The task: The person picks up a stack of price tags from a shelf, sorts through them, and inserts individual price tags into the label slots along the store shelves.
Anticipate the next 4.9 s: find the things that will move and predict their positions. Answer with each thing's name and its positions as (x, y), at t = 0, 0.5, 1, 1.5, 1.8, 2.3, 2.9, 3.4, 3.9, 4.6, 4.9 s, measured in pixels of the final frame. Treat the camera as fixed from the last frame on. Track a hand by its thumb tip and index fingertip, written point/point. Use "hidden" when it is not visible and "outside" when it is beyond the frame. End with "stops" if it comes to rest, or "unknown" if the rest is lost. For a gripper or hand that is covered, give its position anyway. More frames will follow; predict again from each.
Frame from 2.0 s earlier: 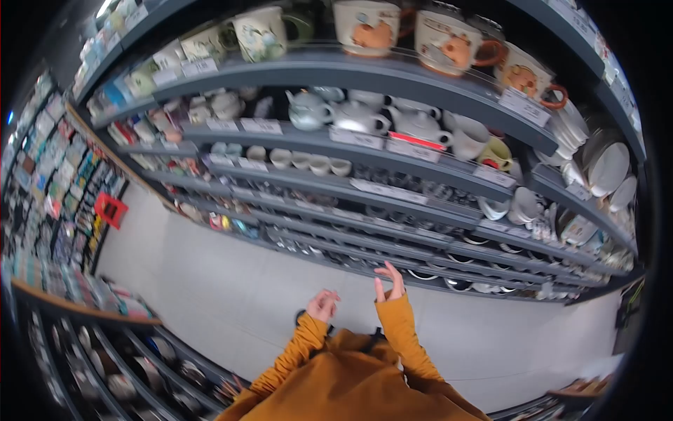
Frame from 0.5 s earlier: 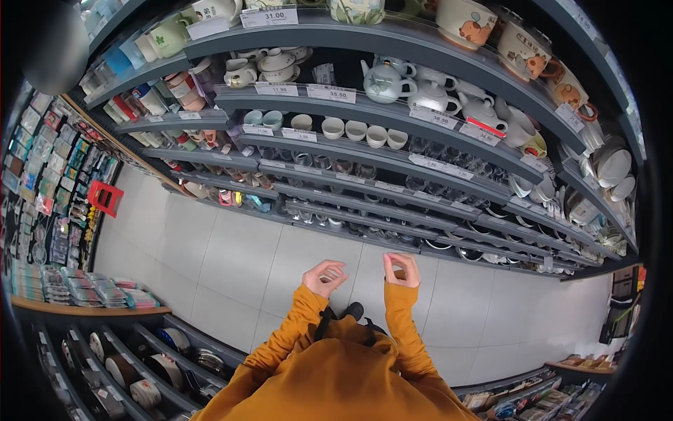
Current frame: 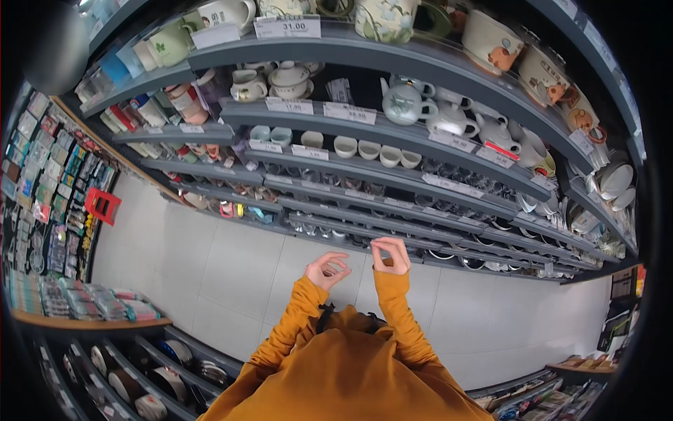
stack of white price tags: (339, 91) (339, 91) (327, 90) (334, 94) (338, 95) (344, 97) (354, 99) (331, 206) (378, 277) (409, 287) (399, 292)
45.50 price tag: hidden hidden hidden hidden hidden hidden hidden (336, 208) (385, 281) (417, 287) (407, 291)
left hand: (348, 272)/(346, 266) (288, 155)/(294, 149) (292, 134)/(302, 124) (287, 148)/(300, 149) (290, 141)/(299, 139) (296, 218)/(305, 214) (331, 97)/(347, 91) (324, 174)/(309, 147) (368, 250)/(370, 235) (424, 301)/(435, 274) (410, 306)/(419, 274)
right hand: (375, 244)/(376, 243) (335, 95)/(343, 88) (322, 98)/(349, 77) (327, 93)/(351, 76) (329, 91)/(352, 73) (314, 97)/(334, 78) (337, 110)/(347, 102) (348, 231)/(360, 210) (396, 286)/(403, 263) (434, 298)/(441, 281) (438, 296)/(442, 286)

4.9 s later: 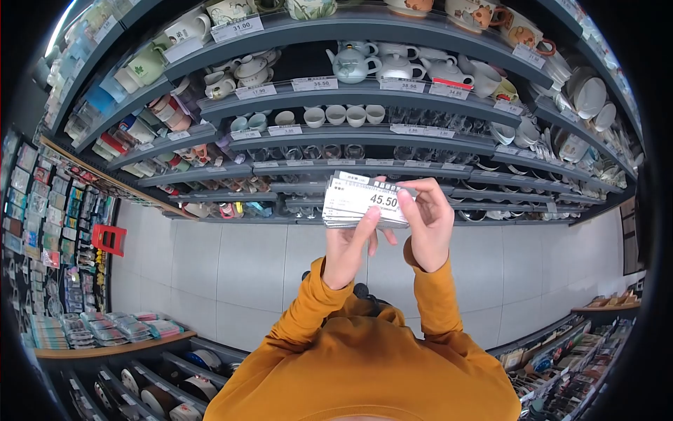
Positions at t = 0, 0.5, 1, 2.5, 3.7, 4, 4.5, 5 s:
stack of white price tags: (364, 204) (374, 213) (381, 229) (159, 217) (162, 254) (156, 262) (120, 264) (105, 250)
45.50 price tag: (367, 198) (376, 205) (383, 216) (186, 200) (187, 235) (176, 237) (135, 231) (114, 216)
50.50 price tag: hidden hidden hidden (161, 217) (163, 254) (157, 262) (120, 264) (105, 250)
left hand: (371, 208)/(377, 184) (386, 208)/(402, 197) (399, 223)/(410, 204) (165, 206)/(172, 204) (166, 242)/(170, 240) (158, 257)/(163, 253) (120, 262)/(125, 254) (105, 247)/(109, 243)
right hand: (398, 197)/(400, 188) (409, 206)/(408, 201) (444, 207)/(428, 202) (175, 205)/(177, 195) (172, 242)/(173, 229) (165, 243)/(165, 233) (122, 240)/(123, 229) (102, 220)/(104, 211)

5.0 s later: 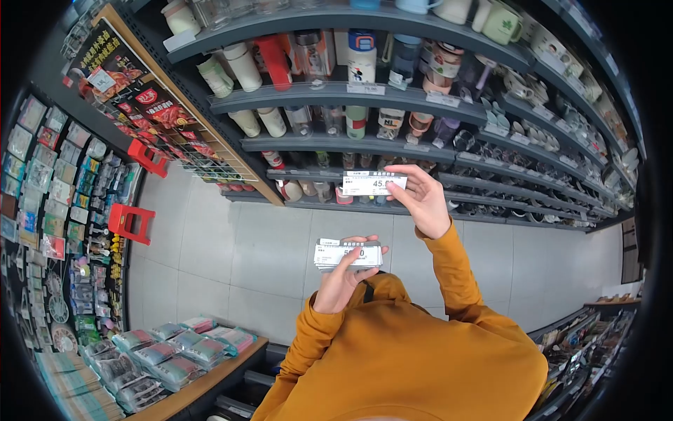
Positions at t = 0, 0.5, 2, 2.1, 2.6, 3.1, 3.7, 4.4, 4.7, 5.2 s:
stack of white price tags: (347, 255) (287, 187) (212, 144) (212, 145) (212, 147) (214, 128) (338, 168) (418, 182) (429, 157) (459, 152)
45.50 price tag: (374, 184) (290, 120) (223, 91) (223, 92) (220, 98) stops
50.50 price tag: (349, 255) (289, 186) (212, 143) (212, 144) (213, 145) (218, 124) (354, 162) (442, 181) (451, 157) (481, 149)
left hand: (357, 248)/(364, 239) (292, 182)/(301, 172) (213, 139)/(226, 138) (213, 141)/(225, 139) (214, 142)/(226, 144) (220, 122)/(226, 124) (359, 168)/(365, 168) (435, 184)/(438, 181) (445, 158)/(446, 156) (474, 153)/(473, 153)
right hand: (390, 188)/(387, 170) (295, 110)/(296, 105) (221, 82)/(219, 81) (220, 84)/(218, 84) (221, 91)/(222, 87) (225, 98)/(229, 97) (388, 172)/(388, 173) (463, 196)/(466, 189) (470, 167)/(475, 156) (499, 159)/(500, 152)

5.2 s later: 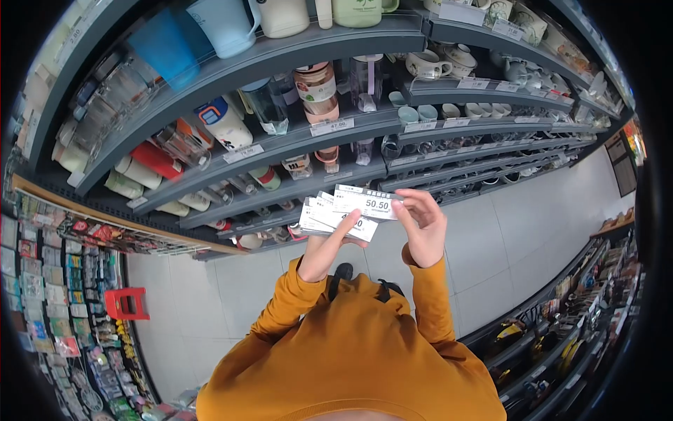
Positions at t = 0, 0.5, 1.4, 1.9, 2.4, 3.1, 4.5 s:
stack of white price tags: (334, 220) (413, 269) (316, 253) (279, 252) (272, 247) (303, 279) (159, 273)
50.50 price tag: (366, 202) (437, 248) (337, 225) (290, 224) (303, 235) (321, 251) (198, 211)
42.50 price tag: (347, 223) (423, 271) (324, 252) (285, 251) (278, 247) (309, 277) (160, 272)
left hand: (355, 215)/(359, 208) (432, 261)/(428, 250) (330, 243)/(331, 232) (286, 243)/(290, 232) (281, 241)/(284, 230) (311, 272)/(316, 257) (158, 268)/(166, 265)
right hand: (396, 207)/(398, 193) (455, 251)/(454, 232) (358, 226)/(356, 211) (308, 221)/(306, 209) unknown

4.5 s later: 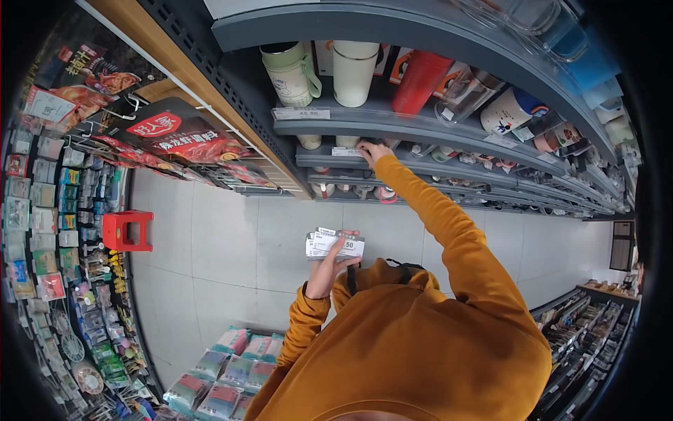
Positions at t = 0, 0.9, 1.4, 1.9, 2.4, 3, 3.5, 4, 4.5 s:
stack of white price tags: (334, 245) (327, 221) (329, 219) (336, 220) (364, 226) (478, 283) (510, 311) (528, 318) (517, 312)
42.50 price tag: (339, 245) (332, 221) (334, 220) (341, 219) (372, 219) (479, 267) (511, 287) (534, 293) (529, 279)
17.80 price tag: hidden hidden hidden hidden hidden hidden (511, 310) (529, 318) (518, 312)
left hand: (341, 239)/(350, 233) (334, 214)/(344, 211) (337, 213)/(346, 208) (343, 221)/(351, 210) (380, 226)/(379, 209) (493, 277)/(491, 265) (524, 300)/(518, 292) (542, 306)/(542, 298) (536, 301)/(536, 288)
right hand: (360, 151)/(359, 148) (358, 153)/(359, 150) (358, 153)/(360, 152) (361, 160)/(356, 153) (409, 192)/(399, 191) (506, 272)/(508, 260) (539, 296)/(539, 286) (552, 301)/(554, 289) (547, 298)/(554, 279)

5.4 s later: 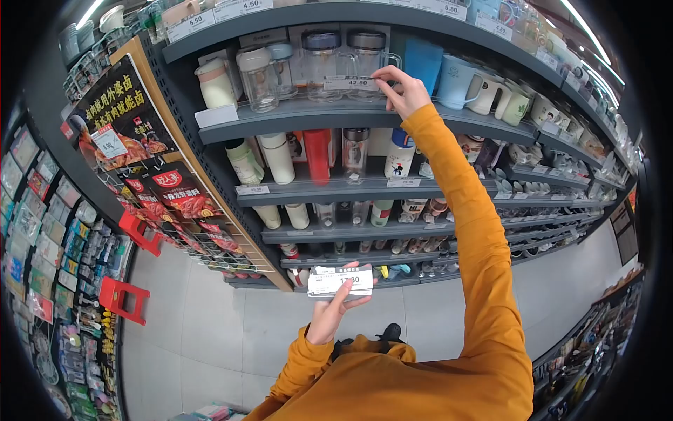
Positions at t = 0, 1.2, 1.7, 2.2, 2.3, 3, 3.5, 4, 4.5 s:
stack of white price tags: (340, 281) (344, 269) (403, 261) (503, 274) (515, 275) (487, 272) (462, 246) (454, 233) (460, 229)
42.50 price tag: (351, 83) (343, 101) stops
17.80 price tag: (342, 279) (350, 263) (415, 249) (513, 257) (525, 257) (502, 245) (465, 217) (458, 220) (459, 220)
left hand: (350, 281)/(354, 263) (355, 267)/(359, 258) (423, 252)/(426, 248) (515, 264)/(513, 256) (527, 265)/(523, 255) (495, 267)/(490, 260) (471, 243)/(468, 243) (462, 230)/(460, 232) (469, 226)/(466, 228)
right hand: (379, 83)/(376, 79) (388, 214)/(382, 206) (442, 249)/(440, 248) (533, 256)/(527, 260) (542, 256)/(537, 260) (512, 251)/(510, 247) (474, 219)/(474, 216) (466, 219)/(466, 217) (467, 219)/(466, 218)

